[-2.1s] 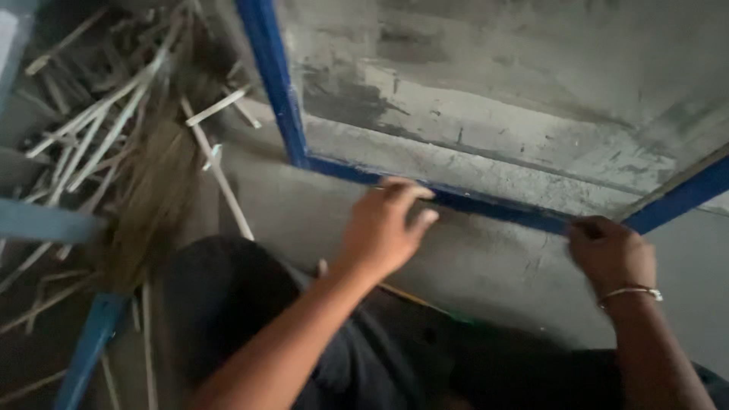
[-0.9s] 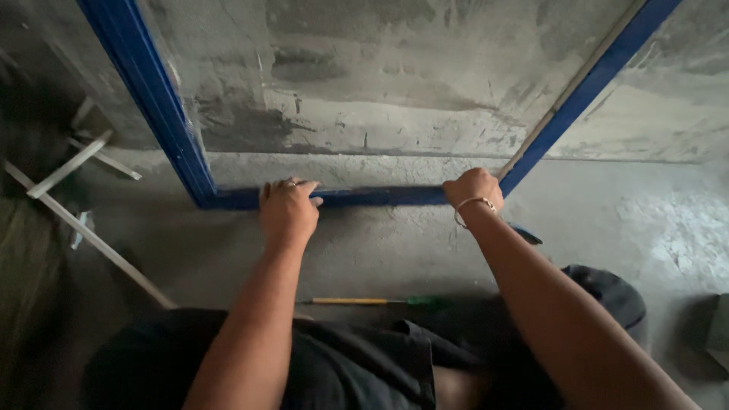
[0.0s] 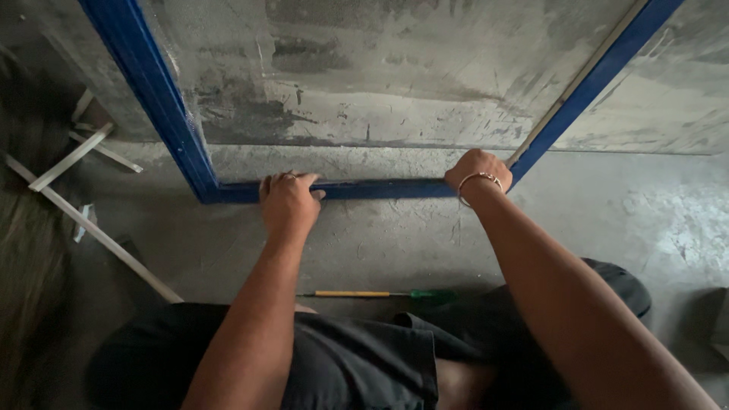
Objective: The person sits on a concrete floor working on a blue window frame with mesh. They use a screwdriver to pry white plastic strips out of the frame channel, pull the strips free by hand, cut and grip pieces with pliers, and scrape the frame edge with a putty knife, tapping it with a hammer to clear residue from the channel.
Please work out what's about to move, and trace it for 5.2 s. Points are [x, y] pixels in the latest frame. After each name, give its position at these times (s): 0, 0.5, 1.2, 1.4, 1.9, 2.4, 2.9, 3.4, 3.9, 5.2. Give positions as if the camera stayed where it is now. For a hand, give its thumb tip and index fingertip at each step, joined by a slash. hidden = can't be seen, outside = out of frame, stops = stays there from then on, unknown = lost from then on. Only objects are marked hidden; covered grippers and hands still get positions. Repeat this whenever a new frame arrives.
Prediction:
green-handled screwdriver with yellow shaft: [378, 294] [378, 294] [378, 294] [378, 294] [378, 294] [378, 294] [378, 294] [378, 294] [360, 282] [386, 158]
blue-handled pliers: [533, 227] [533, 227] [533, 227] [533, 227] [533, 227] [533, 227] [533, 227] [498, 218] stops
left hand: [320, 193]/[315, 175] [322, 191]/[315, 174] [321, 191]/[315, 174] [320, 194]/[312, 174] [316, 194]/[309, 175] [316, 194]/[308, 175] [318, 196]/[313, 178] [394, 268]/[394, 245] [395, 276]/[397, 271] [395, 122]/[387, 151]
right hand: [455, 173]/[467, 170] [454, 178]/[469, 175] [462, 179]/[471, 177] [459, 176]/[472, 174] [456, 175]/[464, 172] [452, 181]/[463, 177] [491, 221]/[489, 220] [495, 222]/[505, 211] [507, 219]/[508, 210] [499, 217]/[504, 207]

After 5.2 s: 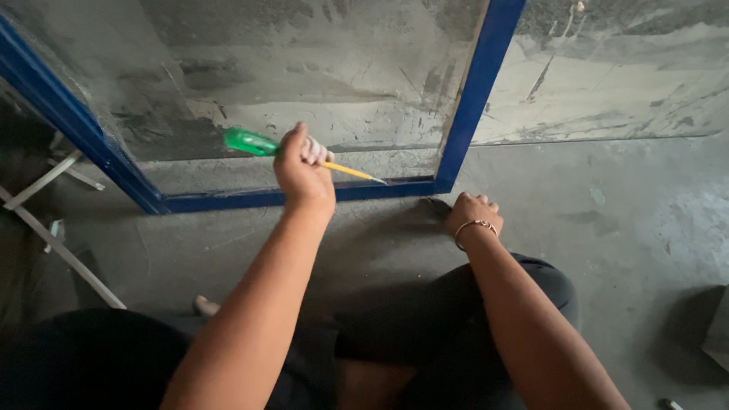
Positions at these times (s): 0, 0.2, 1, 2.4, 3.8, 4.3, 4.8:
green-handled screwdriver with yellow shaft: [305, 159] [292, 170] [297, 169] [369, 125] [365, 122] [313, 156] [310, 149]
blue-handled pliers: [447, 211] [448, 210] [448, 210] outside hidden [529, 149] [497, 178]
left hand: [301, 124]/[299, 152] [268, 141]/[271, 148] [263, 150]/[267, 150] [388, 128]/[373, 125] [376, 116]/[361, 109] [307, 145]/[307, 148] [300, 128]/[298, 129]
right hand: [454, 214]/[462, 203] [454, 215]/[463, 204] [446, 218]/[459, 206] [426, 27]/outside outside [497, 158]/[510, 163] [474, 185]/[472, 198]

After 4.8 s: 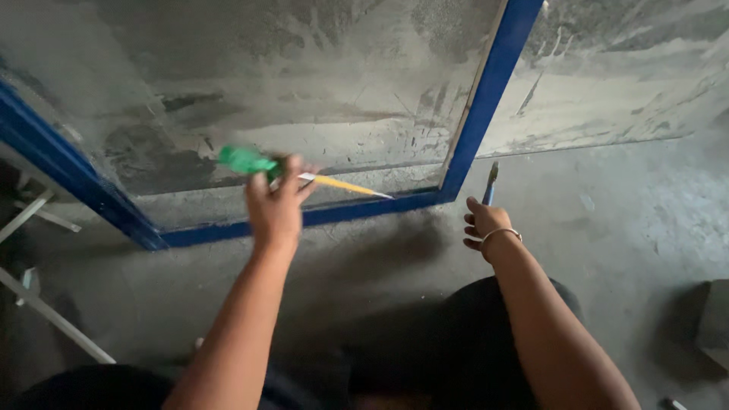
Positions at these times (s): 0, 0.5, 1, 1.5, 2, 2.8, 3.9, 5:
green-handled screwdriver with yellow shaft: [303, 177] [402, 125] [429, 108] [453, 113] [502, 126] [484, 97] [467, 104] [534, 175]
blue-handled pliers: [490, 191] [487, 188] [484, 187] [485, 187] [505, 156] [556, 75] [569, 75] [492, 264]
left hand: [294, 160]/[292, 159] [423, 123]/[414, 129] [452, 119]/[435, 117] [476, 136]/[450, 129] [507, 144]/[496, 140] [490, 110]/[478, 115] [472, 127]/[460, 108] [362, 219]/[347, 200]
right hand: [467, 199]/[466, 212] [465, 198]/[463, 210] [462, 196]/[461, 209] [463, 195]/[461, 209] [634, 150]/[649, 141] [597, 105]/[602, 93] [542, 134]/[562, 128] [440, 190]/[468, 156]

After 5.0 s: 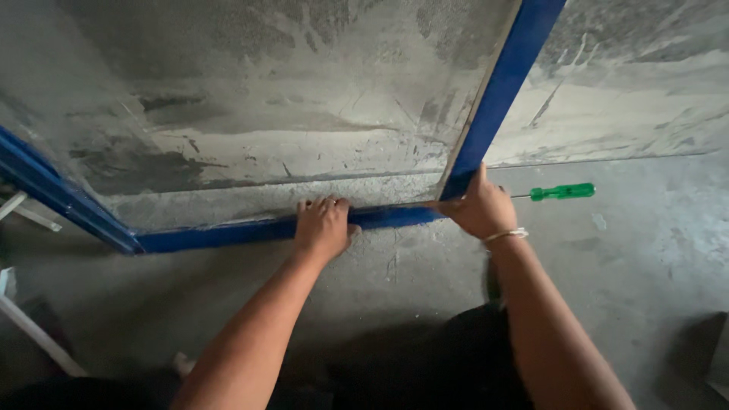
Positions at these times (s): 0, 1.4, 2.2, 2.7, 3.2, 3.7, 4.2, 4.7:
blue-handled pliers: [492, 285] [506, 260] [481, 241] [451, 267] [453, 252] [455, 238] [439, 325] [461, 207]
right hand: [441, 203]/[474, 167] [498, 273]/[524, 269] [487, 250]/[483, 238] [459, 249]/[449, 236] [472, 232]/[482, 237] [474, 242]/[486, 237] [444, 262]/[445, 256] [476, 221]/[484, 220]

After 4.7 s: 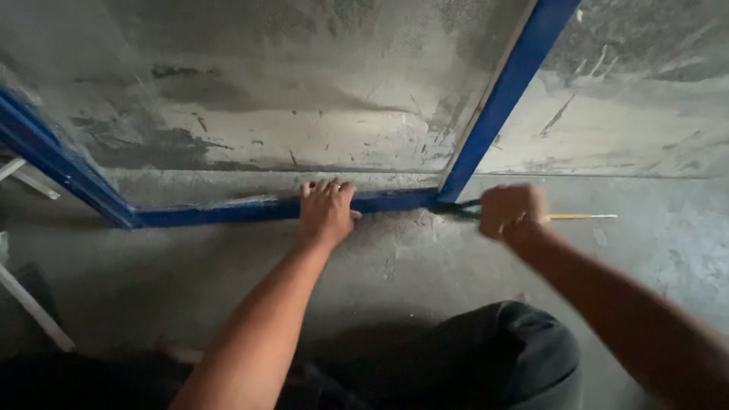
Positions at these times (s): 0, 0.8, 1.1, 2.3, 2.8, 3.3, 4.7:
blue-handled pliers: [465, 210] [421, 281] [376, 275] [251, 358] [349, 210] [486, 184] [408, 225]
left hand: [358, 214]/[350, 192] [349, 214]/[340, 172] [173, 227]/[160, 222] [153, 218]/[113, 191] [158, 220]/[118, 194] [155, 236]/[131, 228] [321, 184]/[316, 187]
right hand: [480, 224]/[487, 223] [444, 278]/[451, 267] [394, 281]/[402, 267] [264, 324]/[246, 305] [373, 238]/[378, 223] [470, 191]/[482, 180] [411, 237]/[405, 223]

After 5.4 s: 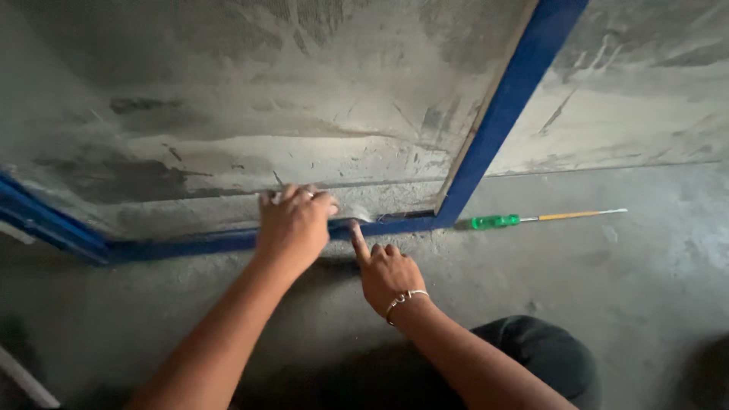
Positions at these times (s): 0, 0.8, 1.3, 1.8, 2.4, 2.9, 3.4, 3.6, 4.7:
blue-handled pliers: [347, 264] [342, 256] [334, 250] hidden hidden [337, 266] [350, 289] [416, 260] [408, 234]
left hand: [326, 208]/[332, 205] [354, 213]/[355, 214] [303, 183]/[302, 169] [411, 213]/[398, 188] [418, 200]/[414, 197] [372, 194]/[364, 165] [298, 237]/[291, 215] [301, 239]/[297, 222] [344, 242]/[316, 213]
right hand: [370, 270]/[357, 221] [364, 255]/[356, 235] [365, 256]/[352, 215] [360, 260]/[364, 254] [354, 260]/[351, 221] [360, 271]/[347, 235] [384, 296]/[361, 274] [441, 290]/[426, 252] [405, 243]/[401, 252]

